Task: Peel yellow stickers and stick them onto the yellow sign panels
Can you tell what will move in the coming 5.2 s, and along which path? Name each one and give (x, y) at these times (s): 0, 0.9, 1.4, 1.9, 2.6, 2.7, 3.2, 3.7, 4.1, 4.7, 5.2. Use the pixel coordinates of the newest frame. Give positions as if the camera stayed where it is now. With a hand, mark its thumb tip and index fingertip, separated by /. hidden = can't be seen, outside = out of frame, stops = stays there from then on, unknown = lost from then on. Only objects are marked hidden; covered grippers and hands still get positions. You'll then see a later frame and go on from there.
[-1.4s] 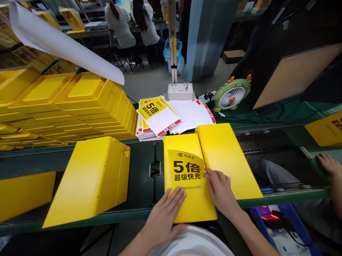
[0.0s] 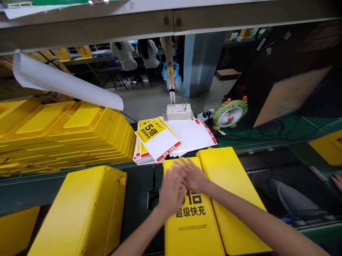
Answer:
yellow printed sticker: (151, 130) (151, 130) (166, 139) (192, 168) (194, 180) (171, 174) (108, 173) (210, 157) (236, 172) (230, 183) (230, 184)
white backing sheet with red strip: (159, 140) (159, 140) (175, 136) (224, 181) (228, 160) (210, 154) (185, 138) (186, 133) stops
left hand: (185, 189)/(187, 174) (154, 163)/(156, 152) (173, 150)/(174, 145) (227, 214)/(223, 191) (183, 181)/(185, 186) (156, 175)/(158, 175) (98, 184)/(101, 181) (224, 202)/(210, 175) (234, 185)/(223, 177) (228, 193)/(223, 190) (228, 193)/(223, 188)
right hand: (179, 180)/(173, 167) (171, 170)/(170, 158) (184, 229)/(179, 210) (223, 200)/(215, 184) (221, 184)/(221, 186) (230, 162)/(230, 167) (200, 134)/(199, 138) (238, 171)/(222, 163) (269, 189)/(258, 174) (258, 196)/(260, 196) (259, 196)/(260, 196)

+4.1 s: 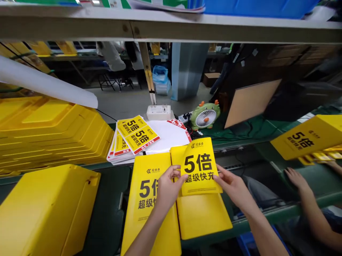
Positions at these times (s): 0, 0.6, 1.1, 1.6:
yellow printed sticker: (199, 167) (197, 177) stops
left hand: (186, 175)/(181, 170) (187, 185)/(184, 183) stops
right hand: (215, 177)/(212, 166) (213, 186)/(216, 187) stops

